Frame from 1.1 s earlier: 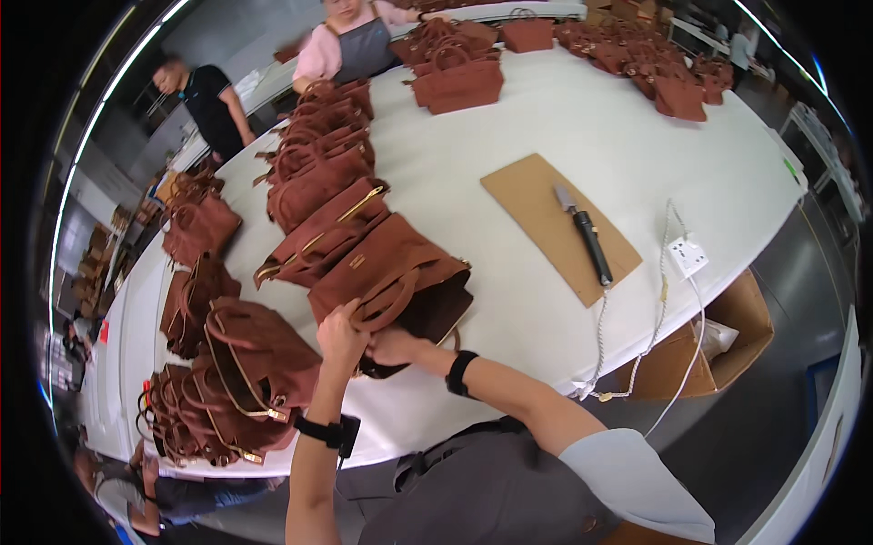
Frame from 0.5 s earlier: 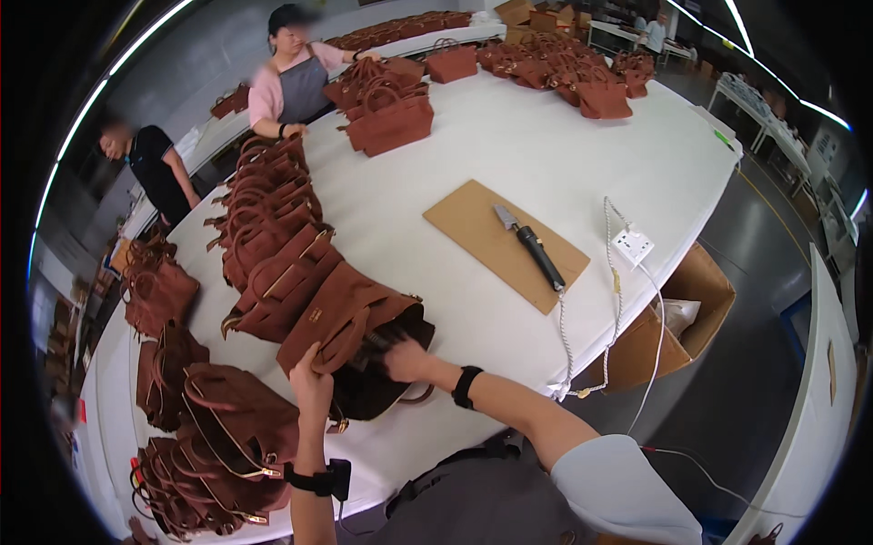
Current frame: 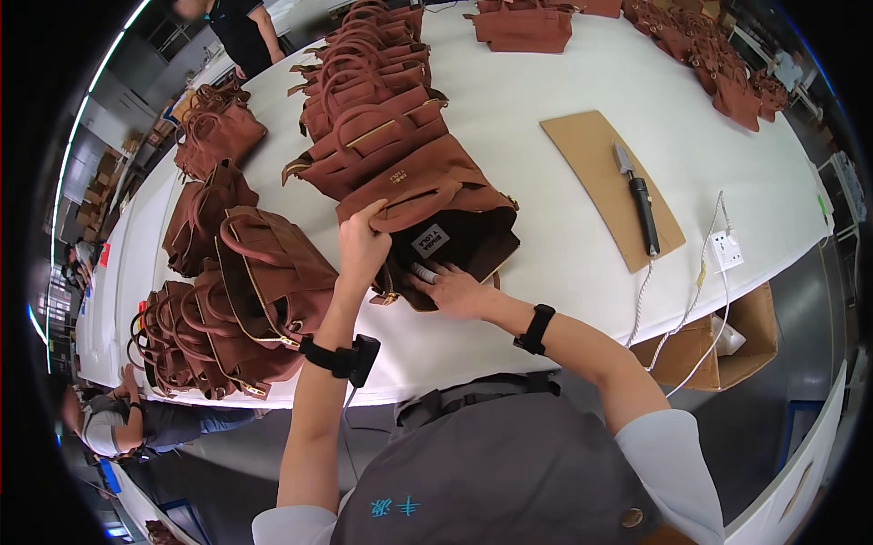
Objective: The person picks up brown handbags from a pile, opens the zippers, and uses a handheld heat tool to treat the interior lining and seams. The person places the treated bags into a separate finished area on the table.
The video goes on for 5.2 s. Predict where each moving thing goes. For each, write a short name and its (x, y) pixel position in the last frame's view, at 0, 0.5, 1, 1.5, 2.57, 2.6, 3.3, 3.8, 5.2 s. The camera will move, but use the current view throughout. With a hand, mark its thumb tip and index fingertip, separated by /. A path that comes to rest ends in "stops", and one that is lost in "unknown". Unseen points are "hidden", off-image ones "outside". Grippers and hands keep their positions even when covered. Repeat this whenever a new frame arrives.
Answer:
black-handled heat tool: (638, 199) (638, 199) (638, 199) (638, 199) (618, 255) (613, 259) (507, 266) (511, 264) (478, 305)
left hand: (377, 226)/(385, 200) (390, 234)/(390, 213) (383, 239)/(388, 217) (382, 246)/(384, 224) (394, 238)/(394, 220) (394, 236)/(394, 219) unknown
right hand: (433, 294)/(409, 277) (468, 269)/(460, 243) (771, 102)/(782, 105) (780, 131)/(793, 124) (622, 286)/(622, 278) (621, 301)/(621, 291) (533, 309)/(531, 267) (533, 302)/(532, 265) (512, 340)/(506, 300)

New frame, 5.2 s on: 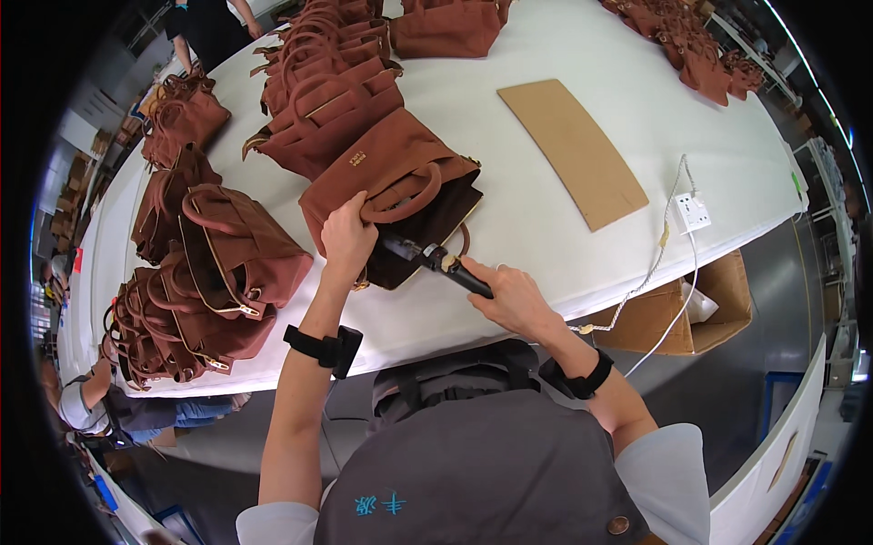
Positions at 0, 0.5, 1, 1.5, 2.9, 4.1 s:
brown handbag: (391, 195) (394, 191) (389, 205) (385, 222) (255, 249) (276, 247)
black-handled heat tool: (436, 259) (478, 271) (603, 147) (592, 146) (582, 154) (582, 154)
left hand: (364, 217)/(365, 191) (359, 209)/(362, 190) (332, 204)/(335, 203) (318, 219)/(311, 211) (199, 324)/(152, 315) (144, 196)/(133, 166)
right hand: (475, 297)/(467, 258) (528, 302)/(508, 269) (607, 171)/(607, 175) (598, 178)/(608, 171) (200, 247)/(209, 245) (197, 288)/(204, 283)

